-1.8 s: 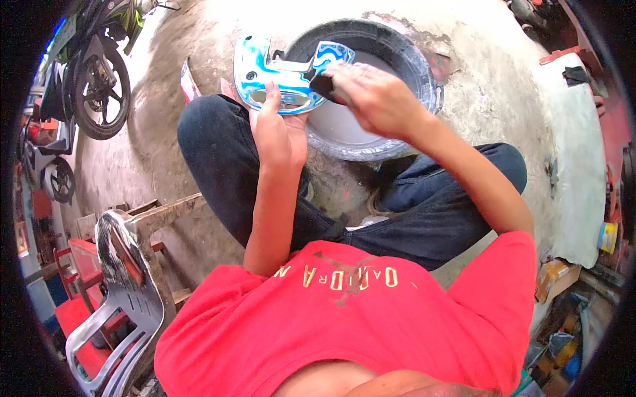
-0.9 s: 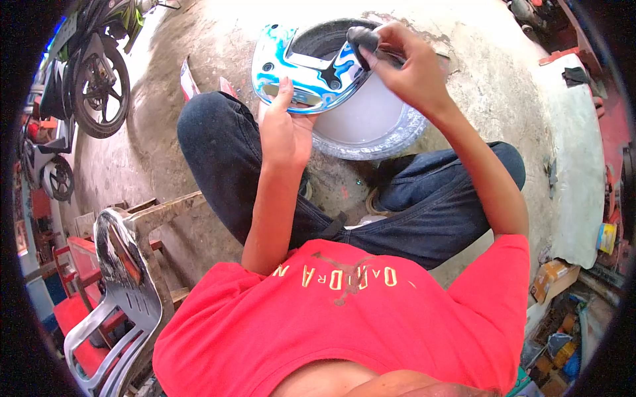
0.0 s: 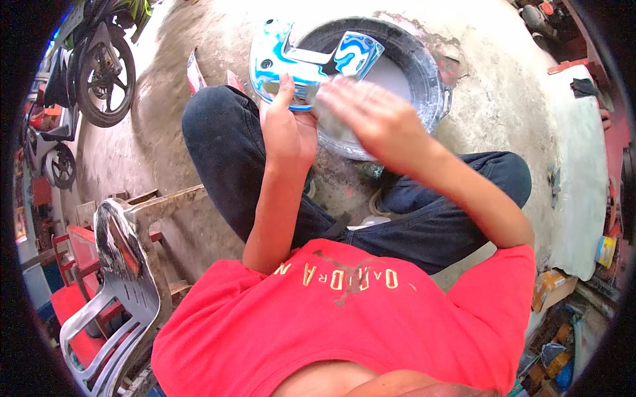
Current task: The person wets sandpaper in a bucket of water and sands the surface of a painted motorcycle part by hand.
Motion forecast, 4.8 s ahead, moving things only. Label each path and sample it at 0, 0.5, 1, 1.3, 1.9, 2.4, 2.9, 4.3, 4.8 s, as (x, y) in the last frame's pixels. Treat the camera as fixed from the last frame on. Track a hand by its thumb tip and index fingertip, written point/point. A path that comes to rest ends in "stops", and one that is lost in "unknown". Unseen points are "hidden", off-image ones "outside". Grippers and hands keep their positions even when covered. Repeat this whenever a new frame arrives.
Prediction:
blue and white U-shaped motorcycle part: (306, 71) (308, 71) (308, 70) (308, 70) (307, 71) (299, 71) (303, 70) (326, 56) (312, 52)
dark folded sandpaper: (328, 111) (360, 47) (316, 87) (315, 96) (341, 66) (332, 65) (335, 64) (358, 58) (341, 64)
left hand: (285, 76)/(285, 61) (286, 73)/(287, 57) (287, 75)/(292, 59) (280, 76)/(292, 60) (276, 75)/(288, 61) (273, 78)/(273, 61) (276, 76)/(279, 59) (349, 90)/(345, 67) (338, 84)/(331, 60)
right hand: (359, 110)/(331, 87) (375, 74)/(364, 52) (341, 107)/(326, 82) (337, 122)/(319, 95) (354, 87)/(345, 58) (350, 94)/(341, 65) (351, 87)/(344, 60) (355, 71)/(348, 52) (350, 82)/(346, 61)

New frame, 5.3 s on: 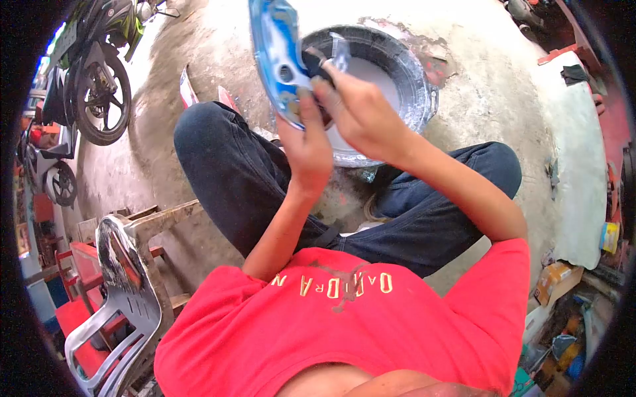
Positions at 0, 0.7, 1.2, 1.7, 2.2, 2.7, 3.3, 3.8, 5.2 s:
blue and white U-shaped motorcycle part: (286, 67) (283, 90) (290, 87) (289, 92) (286, 91) (291, 88) (284, 87) (286, 86) (287, 81)
dark folded sandpaper: (317, 66) (379, 69) (348, 124) (335, 48) (308, 97) (326, 61) (302, 95) (332, 58) (301, 91)
left hand: (307, 92)/(306, 74) (262, 89)/(267, 80) (266, 88)/(271, 77) (267, 92)/(274, 80) (263, 93)/(271, 80) (269, 89)/(272, 79) (260, 92)/(264, 80) (256, 90)/(265, 76) (262, 88)/(269, 73)
right hand: (326, 85)/(319, 69) (373, 61)/(380, 68) (344, 123)/(349, 127) (335, 63)/(334, 54) (317, 117)/(304, 90) (331, 79)/(328, 55) (322, 112)/(309, 88) (338, 71)/(333, 50) (327, 114)/(306, 88)

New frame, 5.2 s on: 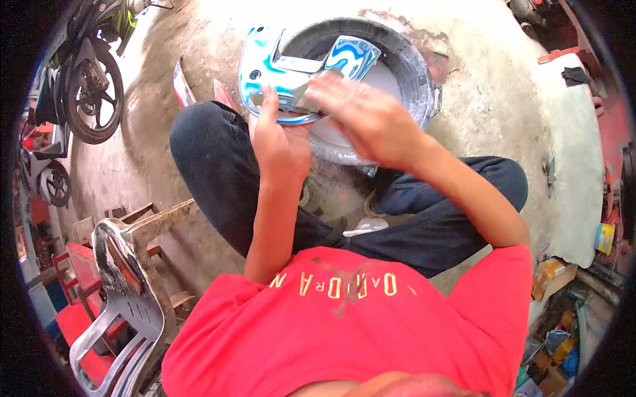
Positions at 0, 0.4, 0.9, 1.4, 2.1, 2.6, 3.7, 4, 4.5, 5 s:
dark folded sandpaper: (310, 93) (336, 66) (325, 77) (330, 71) (345, 58) (314, 92) (306, 102) (310, 101) (350, 61) (332, 77)
right hand: (337, 118)/(316, 90) (352, 85)/(341, 60) (342, 103)/(331, 74) (348, 92)/(334, 66) (352, 77)/(344, 54) (334, 114)/(315, 91) (335, 117)/(320, 91) (329, 131)/(312, 105) (357, 80)/(350, 55) (347, 99)/(336, 73)

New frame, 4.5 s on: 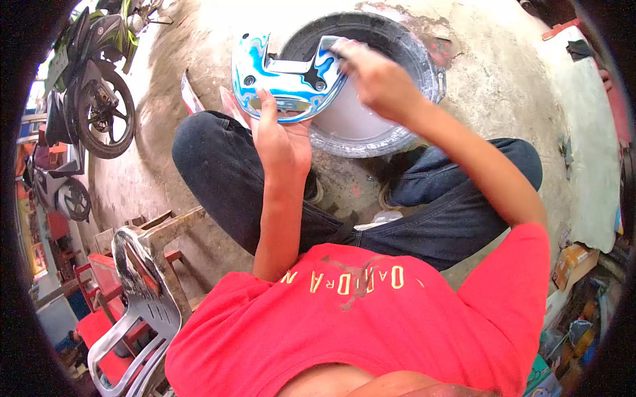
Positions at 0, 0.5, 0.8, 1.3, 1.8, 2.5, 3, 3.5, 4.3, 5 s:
dark folded sandpaper: (337, 52) (320, 70) (339, 55) (302, 102) (333, 48) (341, 54) (296, 112) (337, 51) (298, 112) (319, 78)
left hand: (263, 92)/(256, 76) (264, 90)/(261, 74) (262, 91)/(263, 76) (257, 98)/(260, 81) (259, 94)/(266, 78) (259, 94)/(269, 77) (261, 93)/(270, 76) (260, 94)/(267, 76) (254, 98)/(256, 83) (260, 96)/(261, 81)
right hand: (346, 70)/(336, 47) (338, 90)/(324, 66) (353, 78)/(342, 55) (330, 124)/(311, 99) (342, 73)/(331, 51) (353, 74)/(343, 55) (329, 130)/(308, 108) (356, 76)/(339, 55) (328, 120)/(312, 100) (341, 95)/(327, 74)

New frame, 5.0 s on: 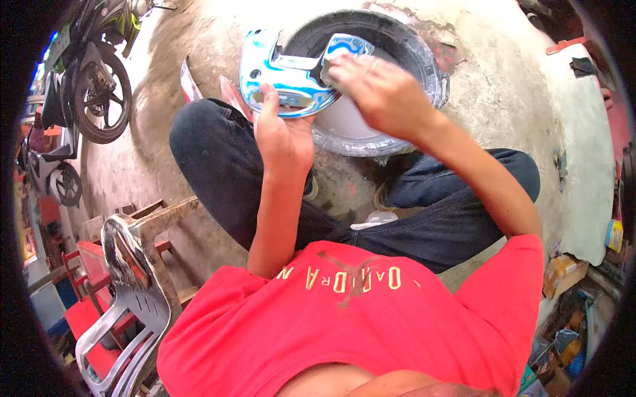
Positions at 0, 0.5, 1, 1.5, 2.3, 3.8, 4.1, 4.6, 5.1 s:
blue and white U-shaped motorcycle part: (293, 77) (294, 81) (290, 77) (282, 76) (294, 10) (315, 28) (309, 34) (308, 27) (314, 36)
dark folded sandpaper: (330, 73) (328, 84) (396, 47) (358, 108) outside outside (373, 7) (323, 34) (370, 6)
left hand: (267, 87)/(268, 71) (267, 85)/(273, 73) (263, 81)/(273, 68) (265, 84)/(267, 70) outside (281, 16)/(301, 15) (281, 21)/(305, 16) (316, 66)/(309, 32) (294, 30)/(311, 22)
right hand: (352, 92)/(339, 70) (347, 101)/(333, 82) (397, 35)/(403, 47) (349, 100)/(355, 105) outside/(350, 0) outside (374, 34)/(365, 9) (344, 75)/(327, 34) (375, 27)/(365, 7)

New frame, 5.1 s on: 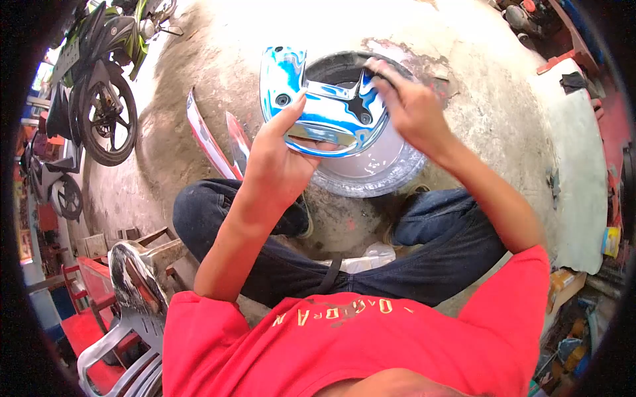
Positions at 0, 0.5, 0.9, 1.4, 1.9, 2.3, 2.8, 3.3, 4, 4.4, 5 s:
blue and white U-shaped motorcycle part: (324, 108) (327, 108) (325, 120) (314, 118) (328, 120) (326, 122) (323, 124) (316, 123) stops
dark folded sandpaper: (372, 71) (353, 96) (377, 75) (336, 120) (377, 78) (345, 105) (355, 90) (347, 108) (331, 123) (325, 132) (327, 125)
left hand: (308, 104)/(321, 92) (297, 91)/(322, 87) (289, 104)/(311, 96) (290, 108)/(309, 101) (297, 108)/(318, 103) (297, 110)/(316, 102) (288, 108)/(312, 99) (281, 103)/(305, 96) (277, 107)/(295, 100) (282, 110)/(300, 101) (285, 109)/(302, 101)
right hand: (376, 94)/(367, 71) (375, 113)/(361, 84) (386, 99)/(379, 82) (356, 151)/(335, 128) (378, 99)/(369, 75) (359, 125)/(344, 103) (365, 108)/(353, 84) (359, 126)/(345, 100) (348, 148)/(332, 123) (350, 157)/(329, 135) (353, 148)/(329, 123)

